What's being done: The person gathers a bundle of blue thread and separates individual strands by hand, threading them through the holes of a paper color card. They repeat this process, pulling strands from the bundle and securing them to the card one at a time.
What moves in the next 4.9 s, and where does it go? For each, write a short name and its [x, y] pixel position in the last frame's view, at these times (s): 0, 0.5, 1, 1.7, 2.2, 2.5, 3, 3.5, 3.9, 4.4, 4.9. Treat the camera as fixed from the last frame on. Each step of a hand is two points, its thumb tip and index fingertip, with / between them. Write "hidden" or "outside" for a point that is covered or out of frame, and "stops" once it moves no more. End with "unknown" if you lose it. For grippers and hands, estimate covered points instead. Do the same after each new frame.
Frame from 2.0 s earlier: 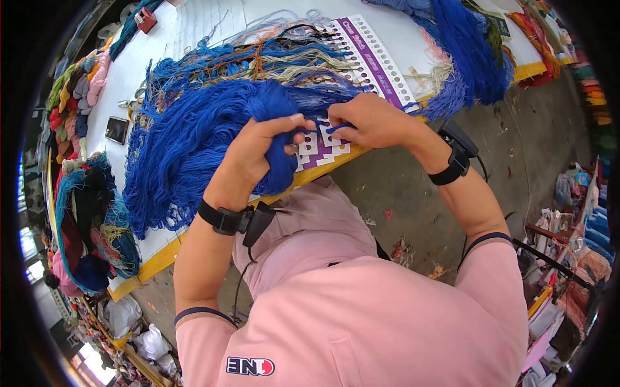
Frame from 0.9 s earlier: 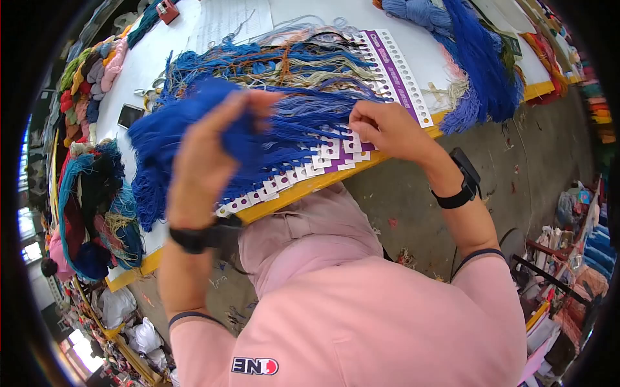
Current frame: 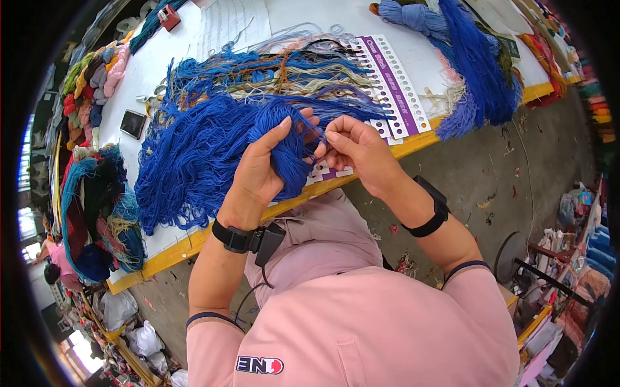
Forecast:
large blue thread bundle: [213, 145] [212, 147] [210, 147] [192, 138] [175, 150] [171, 148] [232, 129] [228, 131] [229, 132] [231, 132] [236, 130]
blue thread strand: hidden hidden [318, 140] [328, 142] [442, 100] [557, 139] [368, 130] [366, 132] [365, 130] stops
left hand: [284, 117]/[306, 113] [286, 120]/[309, 114] [308, 138]/[305, 112] [169, 122]/[187, 87] [102, 149]/[109, 131] [153, 107]/[157, 107] [344, 140]/[349, 142] [357, 139]/[358, 136] [357, 137]/[359, 139] [349, 132]/[347, 138] [352, 134]/[349, 134]
right hand: [330, 134]/[327, 139] [308, 139]/[307, 140] [319, 144]/[320, 147] [361, 152]/[362, 150] [531, 93]/[537, 105] [520, 94]/[514, 89] [374, 130]/[376, 133] [372, 133]/[370, 129] [373, 135]/[376, 137] [369, 132]/[371, 132] [371, 131]/[372, 130]

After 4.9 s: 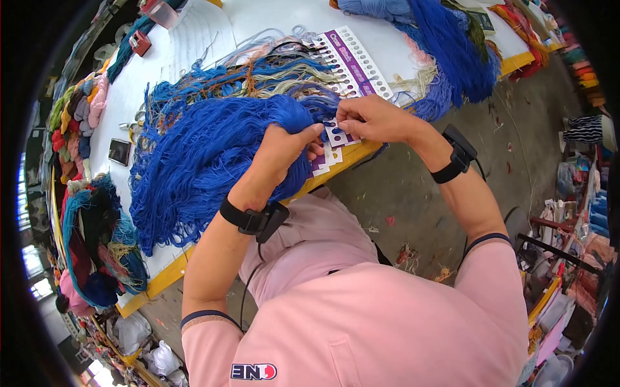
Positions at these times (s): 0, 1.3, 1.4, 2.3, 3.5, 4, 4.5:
large blue thread bundle: [211, 145] [213, 143] [213, 143] [217, 145] [146, 174] [187, 158] [185, 161]
blue thread strand: [335, 123] [346, 127] [347, 128] [338, 127] hidden hidden hidden
left hand: [324, 133]/[323, 133] [326, 133]/[319, 129] [321, 129]/[317, 125] [331, 135]/[332, 134] [125, 128]/[137, 120] [243, 125]/[267, 115] [264, 142]/[265, 117]
right hand: [344, 126]/[346, 125] [344, 137]/[345, 126] [345, 137]/[346, 126] [341, 126]/[347, 133] [326, 117]/[335, 132] [272, 142]/[274, 145] [282, 147]/[283, 154]

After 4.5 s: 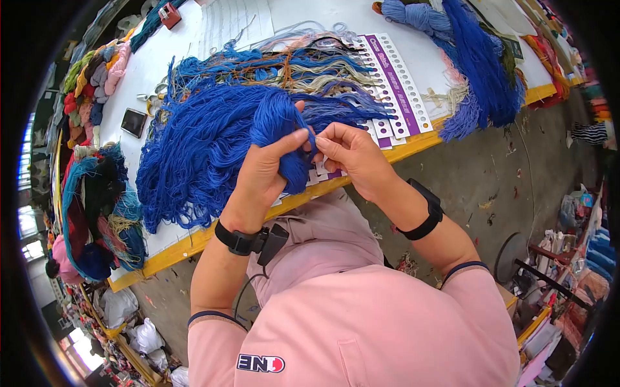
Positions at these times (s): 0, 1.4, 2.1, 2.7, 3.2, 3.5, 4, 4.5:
large blue thread bundle: [213, 140] [211, 140] [213, 139] [197, 138] [212, 140] [251, 117] [260, 112] [255, 112]
blue thread strand: [312, 138] [324, 150] [319, 149] [391, 110] [517, 149] [390, 118] [386, 114] [383, 123]
left hand: [302, 133]/[304, 109] [307, 145]/[301, 114] [309, 145]/[303, 115] [126, 116]/[142, 90] [222, 82]/[217, 88] [373, 121]/[375, 122] [382, 131]/[379, 129] [362, 120]/[362, 129]
right hand: [319, 142]/[318, 149] [332, 138]/[327, 145] [326, 144]/[324, 148] [439, 111]/[433, 112] [464, 113]/[458, 112] [397, 120]/[400, 121] [391, 120]/[392, 121] [392, 122]/[393, 123]

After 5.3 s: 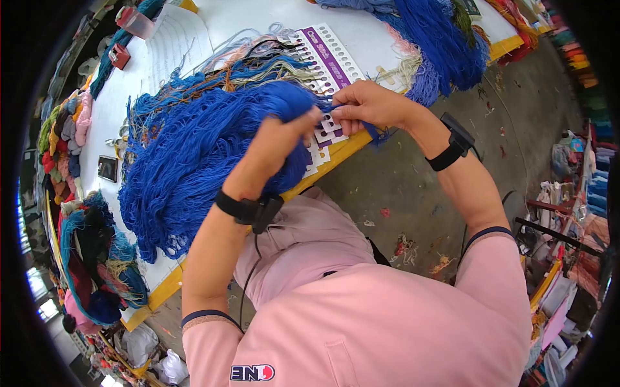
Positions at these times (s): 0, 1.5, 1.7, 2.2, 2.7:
large blue thread bundle: [205, 140] [163, 175] stops
left hand: [320, 116]/[319, 115] [243, 154]/[245, 128] [242, 155]/[242, 131] [240, 160]/[240, 133] [248, 161]/[242, 133]
right hand: [334, 114]/[340, 123] [268, 150]/[267, 158] [268, 150]/[267, 158] [268, 150]/[267, 158] [262, 162]/[263, 160]

